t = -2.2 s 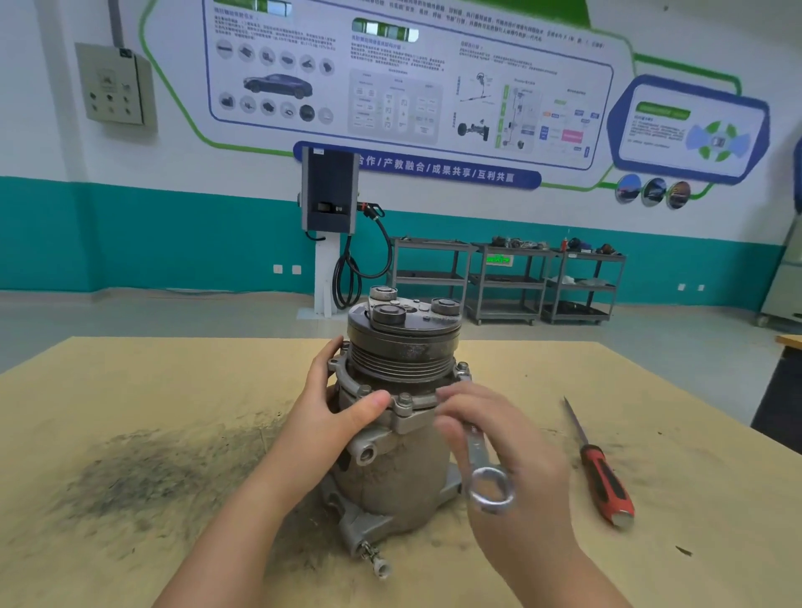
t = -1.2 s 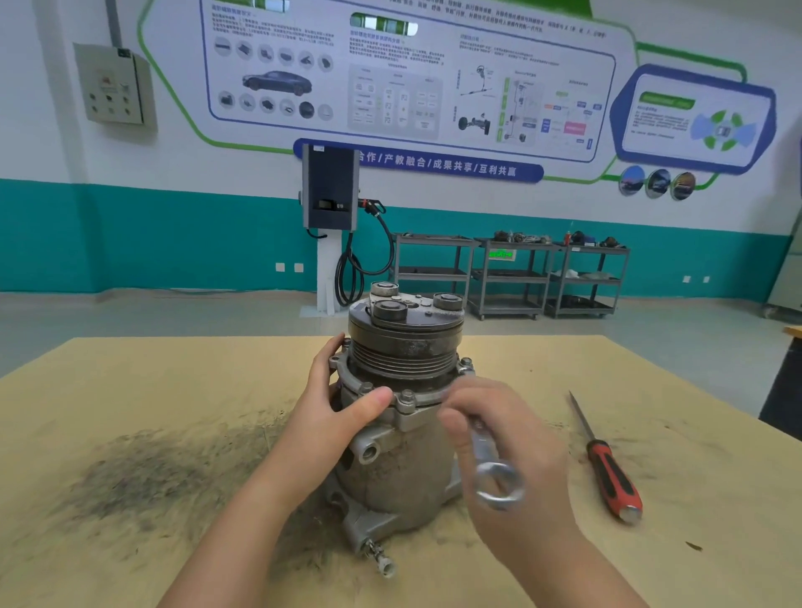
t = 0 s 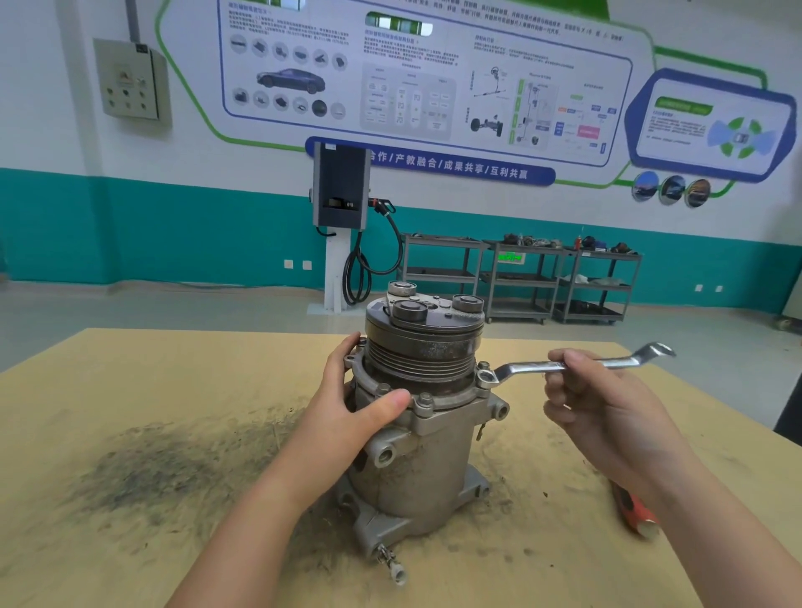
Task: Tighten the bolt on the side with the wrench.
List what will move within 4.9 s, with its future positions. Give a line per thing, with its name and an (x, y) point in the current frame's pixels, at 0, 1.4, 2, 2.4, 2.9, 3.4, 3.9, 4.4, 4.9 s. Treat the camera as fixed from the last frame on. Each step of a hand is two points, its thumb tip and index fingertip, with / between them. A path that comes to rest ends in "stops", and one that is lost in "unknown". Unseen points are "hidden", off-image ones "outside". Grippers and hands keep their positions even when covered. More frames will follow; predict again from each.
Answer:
silver offset ring wrench: (574, 365) (576, 348) (558, 374) (535, 354) (552, 438) (538, 364) (556, 381) (578, 406) (448, 467)
grey metal AC compressor with pulley: (415, 429) (414, 426) (403, 417) stops
left hand: (406, 396)/(365, 327) (406, 406)/(370, 331) (359, 372)/(355, 335) (354, 370)/(352, 333) (362, 365)/(359, 330) stops
right hand: (558, 357)/(542, 361) (578, 311)/(560, 340) (525, 373)/(546, 380) (510, 331)/(531, 359) (491, 383)/(479, 432) (525, 335)/(510, 359) (540, 343)/(517, 375) (524, 379)/(547, 412) (402, 388)/(447, 450)

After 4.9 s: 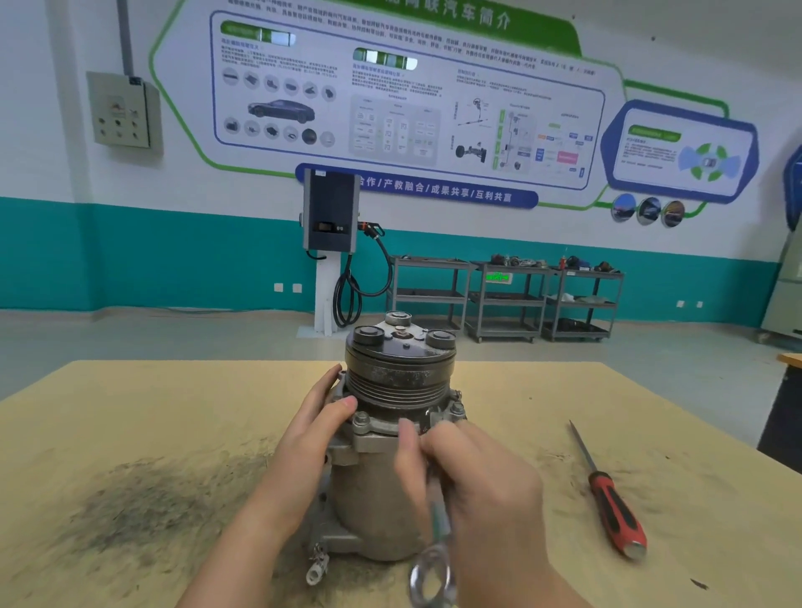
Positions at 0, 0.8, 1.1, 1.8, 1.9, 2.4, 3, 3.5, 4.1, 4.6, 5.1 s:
silver offset ring wrench: (435, 495) (551, 438) (532, 477) (538, 411) (553, 440) (591, 442) (571, 396) (546, 376) (557, 416) (563, 401) (551, 393)
grey metal AC compressor with pulley: (391, 448) (392, 444) (391, 445) (391, 444) (391, 443) (391, 445) (417, 446) (397, 433) (387, 432) stops
left hand: (356, 399)/(351, 360) (354, 396)/(350, 352) (352, 392)/(356, 358) (356, 394)/(359, 358) (352, 397)/(357, 358) (350, 399)/(347, 363) (442, 432)/(342, 381) (379, 377)/(361, 344) (359, 363)/(367, 351) (350, 363)/(369, 353) (351, 370)/(363, 352)
right hand: (391, 420)/(434, 478) (527, 387)/(514, 428) (487, 411)/(487, 468) (516, 376)/(510, 404) (522, 390)/(514, 437) (568, 396)/(553, 426) (549, 360)/(537, 382) (527, 347)/(515, 370) (526, 370)/(519, 413) (541, 359)/(523, 388) (534, 368)/(519, 386)

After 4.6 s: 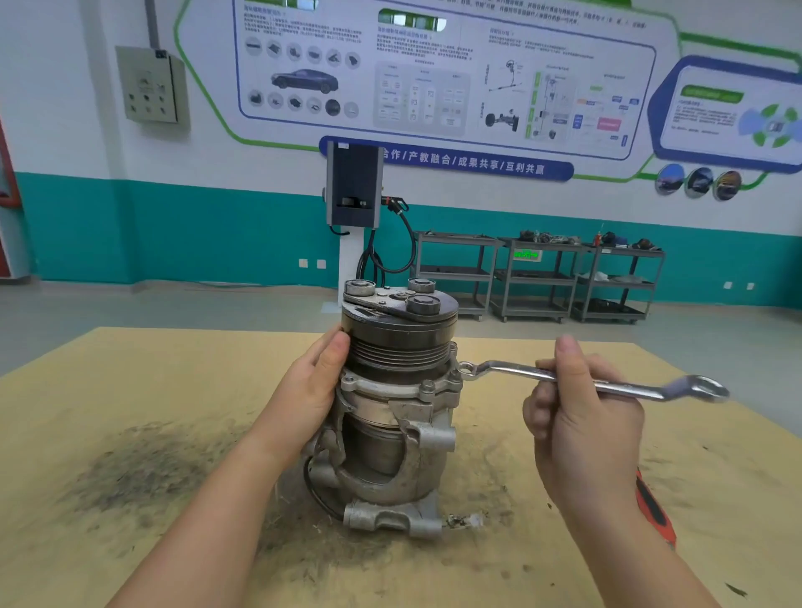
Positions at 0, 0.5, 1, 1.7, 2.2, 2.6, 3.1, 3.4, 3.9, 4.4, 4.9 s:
silver offset ring wrench: (586, 382) (573, 374) (597, 365) (568, 365) (566, 418) (581, 372) (581, 431) (580, 419) (550, 364) (575, 398) (570, 370)
left hand: (346, 335)/(374, 326) (349, 342)/(367, 324) (347, 339)/(359, 330) (346, 339)/(365, 329) (346, 334)/(367, 330) (346, 343)/(345, 329) (347, 352)/(330, 343) (311, 349)/(327, 350) (307, 356)/(329, 353) (314, 355)/(320, 354) (306, 345)/(334, 346)
right hand: (563, 334)/(540, 367) (554, 344)/(535, 364) (593, 338)/(562, 353) (551, 340)/(529, 358) (523, 377)/(500, 394) (572, 346)/(541, 362) (529, 374)/(509, 403) (534, 376)/(510, 395) (562, 338)/(520, 355) (545, 366)/(514, 376) (565, 348)/(523, 362)

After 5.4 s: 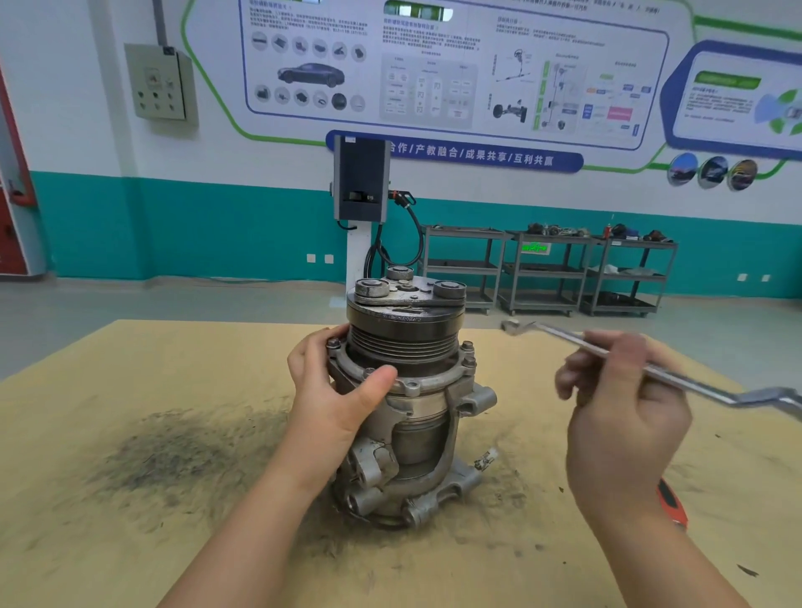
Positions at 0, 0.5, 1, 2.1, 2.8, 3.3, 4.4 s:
silver offset ring wrench: (639, 365) (595, 382) (562, 386) (615, 410) (561, 348) (621, 401) (570, 352)
grey metal AC compressor with pulley: (402, 396) (413, 399) (410, 402) (419, 409) stops
left hand: (389, 378)/(355, 325) (390, 358)/(322, 325) (411, 386)/(368, 326) (441, 403)/(366, 315) (426, 398)/(375, 328) stops
right hand: (631, 327)/(588, 338) (597, 353)/(538, 368) (558, 366)/(504, 370) (589, 365)/(538, 371) (557, 319)/(538, 341) (595, 361)/(554, 374) (566, 325)/(548, 348)

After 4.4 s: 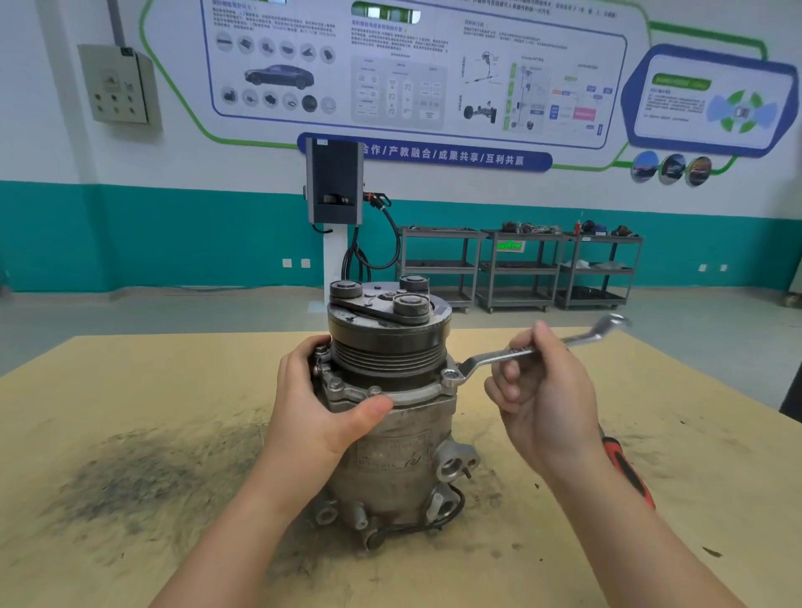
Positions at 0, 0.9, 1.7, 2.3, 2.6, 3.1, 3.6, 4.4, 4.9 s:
silver offset ring wrench: (536, 350) (537, 348) (580, 349) (544, 346) (565, 442) (570, 349) (578, 373) (555, 359) (526, 341)
left hand: (391, 405)/(336, 334) (387, 403)/(337, 336) (413, 367)/(308, 322) (386, 390)/(353, 317) (385, 387)/(351, 315) (380, 402)/(362, 323) (371, 396)/(356, 338) (353, 379)/(355, 337) (356, 381)/(352, 337)
right hand: (533, 323)/(515, 347) (533, 325)/(512, 347) (572, 322)/(538, 346) (543, 323)/(530, 344) (523, 374)/(508, 396) (566, 323)/(538, 344) (539, 330)/(520, 373) (528, 327)/(516, 351) (528, 317)/(517, 338)

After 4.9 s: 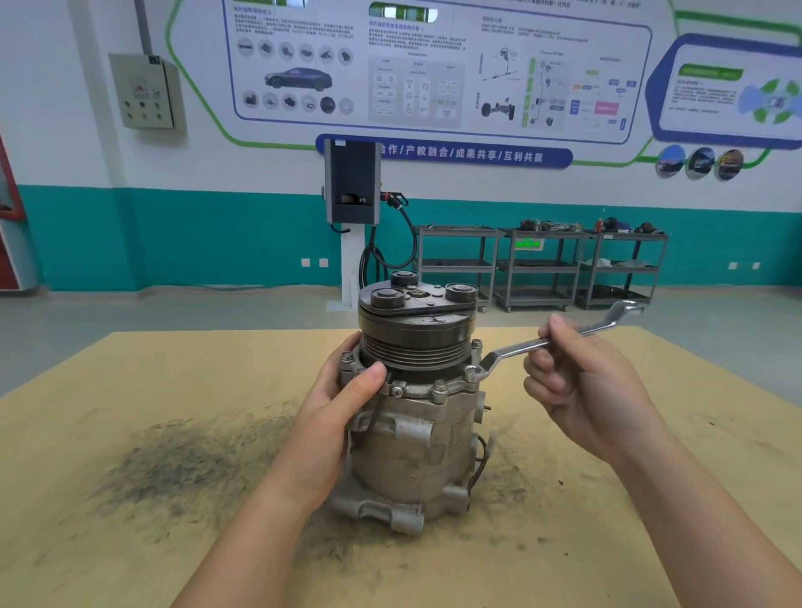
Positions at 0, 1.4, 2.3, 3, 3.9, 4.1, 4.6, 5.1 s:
silver offset ring wrench: (551, 340) (579, 377) (566, 350) (507, 403) (584, 420) (468, 471) (591, 371) (591, 412)
left hand: (385, 376)/(379, 335) (366, 355)/(362, 328) (361, 353)/(367, 330) (360, 359)/(367, 336) (355, 359)/(360, 324) (358, 359)/(362, 326) (357, 359)/(366, 333) (360, 353)/(365, 334)
right hand: (554, 316)/(542, 337) (571, 357)/(546, 372) (553, 332)/(534, 344) (453, 375)/(440, 383) (554, 390)/(522, 391) (419, 424)/(423, 408) (560, 348)/(545, 365) (556, 377)/(531, 403)

